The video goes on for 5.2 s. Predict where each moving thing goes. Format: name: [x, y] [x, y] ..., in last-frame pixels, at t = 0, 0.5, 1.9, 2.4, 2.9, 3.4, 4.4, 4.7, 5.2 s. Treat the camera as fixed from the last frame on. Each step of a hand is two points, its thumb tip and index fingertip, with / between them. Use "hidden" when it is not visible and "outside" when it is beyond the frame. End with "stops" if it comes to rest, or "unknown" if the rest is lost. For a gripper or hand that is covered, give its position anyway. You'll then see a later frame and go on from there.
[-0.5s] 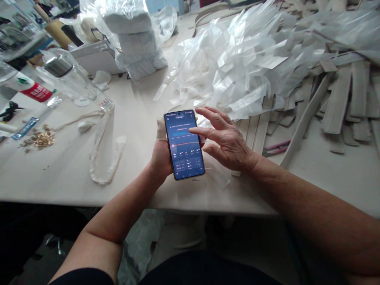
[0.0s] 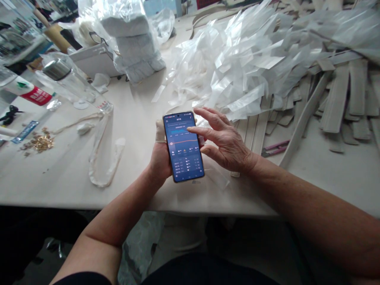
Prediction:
black smartphone with blue screen: [183, 147] [183, 147] [181, 146] [181, 146] [180, 145] [171, 138] [171, 139] [171, 139] [174, 140]
left hand: [158, 119]/[193, 119] [156, 120]/[194, 119] [154, 120]/[191, 118] [154, 120]/[191, 118] [153, 120]/[189, 118] [139, 117]/[177, 113] [140, 118]/[176, 111] [141, 117]/[177, 112] [145, 118]/[180, 113]
right hand: [199, 152]/[185, 132] [206, 144]/[190, 115] [206, 135]/[193, 116] [205, 135]/[193, 117] [206, 135]/[193, 117] [202, 160]/[185, 145] [199, 172]/[184, 158] unknown

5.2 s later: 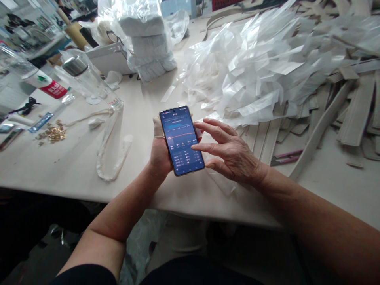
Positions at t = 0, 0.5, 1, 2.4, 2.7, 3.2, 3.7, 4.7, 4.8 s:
right hand: [202, 168]/[191, 149] [200, 167]/[191, 146] [201, 170]/[191, 145] [204, 186]/[193, 163] [203, 188]/[193, 165] [201, 191]/[193, 167] [213, 173]/[202, 163] [224, 132]/[204, 131] [223, 133]/[204, 129]

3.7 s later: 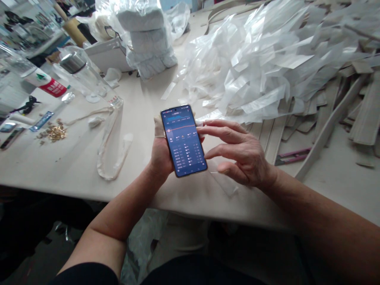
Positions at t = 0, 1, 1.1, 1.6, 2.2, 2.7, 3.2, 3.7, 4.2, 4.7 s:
right hand: [216, 174]/[204, 162] [227, 131]/[206, 129] [226, 131]/[206, 127] [222, 133]/[206, 122] stops

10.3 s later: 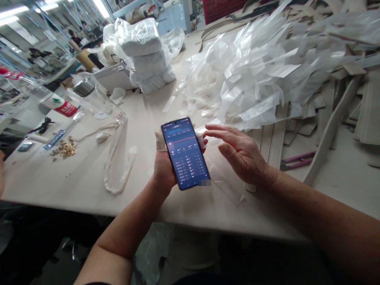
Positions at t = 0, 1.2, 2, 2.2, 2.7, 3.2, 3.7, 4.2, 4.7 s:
right hand: [217, 145]/[202, 134] [217, 147]/[202, 135] [216, 147]/[202, 135] [216, 147]/[201, 135] [215, 147]/[201, 135] [215, 146]/[201, 135] [215, 147]/[201, 136] [216, 148]/[201, 135] [214, 155]/[198, 143]

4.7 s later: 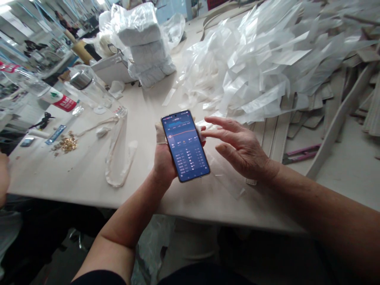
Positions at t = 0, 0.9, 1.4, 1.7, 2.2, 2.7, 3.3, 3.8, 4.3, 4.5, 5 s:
black smartphone with blue screen: [185, 146] [190, 149] [192, 151] [192, 150] [192, 149] [191, 148] [192, 148] [192, 147] [188, 145] [184, 143] [183, 142]
left hand: [157, 123]/[191, 118] [163, 125]/[196, 124] [165, 126]/[200, 123] [166, 127]/[201, 124] [166, 125]/[199, 122] [165, 124]/[197, 120] [167, 124]/[200, 121] [166, 125]/[203, 123] [161, 122]/[195, 120] [157, 122]/[189, 118] [155, 121]/[195, 120]
right hand: [215, 148]/[199, 136] [207, 169]/[195, 148] [205, 165]/[196, 142] [205, 162]/[197, 134] [206, 164]/[197, 141] [204, 165]/[195, 144] [203, 164]/[196, 143] [204, 163]/[195, 135] [205, 173]/[194, 151] [204, 185]/[193, 161] [201, 197]/[189, 172]

